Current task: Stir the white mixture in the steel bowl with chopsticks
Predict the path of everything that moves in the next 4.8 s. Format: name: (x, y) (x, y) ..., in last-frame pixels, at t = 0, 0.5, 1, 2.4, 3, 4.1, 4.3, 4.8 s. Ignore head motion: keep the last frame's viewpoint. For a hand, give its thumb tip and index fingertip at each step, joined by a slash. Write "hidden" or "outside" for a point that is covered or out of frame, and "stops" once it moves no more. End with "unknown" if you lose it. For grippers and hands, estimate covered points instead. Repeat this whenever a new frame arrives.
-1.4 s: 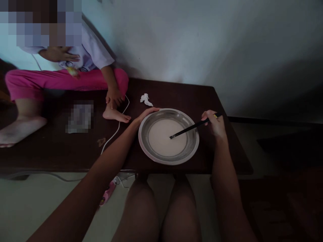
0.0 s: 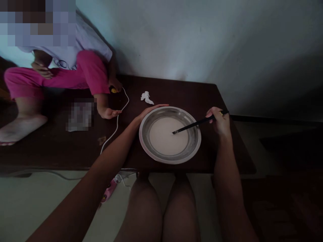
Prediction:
pair of black chopsticks: (200, 122) (193, 125) (201, 119) (198, 119) (193, 123) (193, 124) (200, 123) (193, 124)
right hand: (211, 108)/(205, 118) (206, 110)/(202, 118) (212, 108)/(206, 116) (210, 109)/(205, 116) (204, 113)/(200, 120) (206, 112)/(201, 119) (211, 109)/(206, 118) (205, 112)/(201, 119)

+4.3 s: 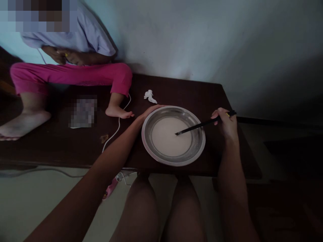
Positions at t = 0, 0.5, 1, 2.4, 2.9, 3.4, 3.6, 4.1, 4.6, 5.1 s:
pair of black chopsticks: (205, 123) (198, 125) (203, 119) (208, 123) (199, 126) (206, 121) (199, 126) (205, 122) (201, 126) (198, 123)
right hand: (218, 109)/(212, 119) (211, 112)/(206, 120) (216, 109)/(209, 117) (218, 110)/(212, 119) (213, 113)/(208, 121) (218, 109)/(212, 118) (212, 113)/(208, 120) (218, 109)/(211, 117) (214, 111)/(209, 121) (212, 112)/(206, 119)

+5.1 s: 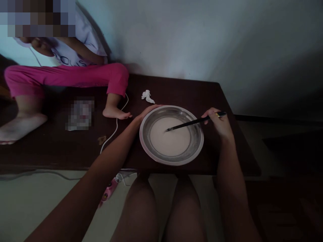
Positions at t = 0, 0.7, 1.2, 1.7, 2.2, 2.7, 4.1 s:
pair of black chopsticks: (196, 122) (197, 126) (196, 122) (201, 121) (202, 124) (198, 122) (200, 125)
left hand: (161, 107)/(169, 106) (162, 107)/(168, 106) (162, 107)/(169, 106) (161, 107)/(169, 106) (161, 107)/(168, 106) (161, 107)/(169, 107) (160, 103)/(158, 105)

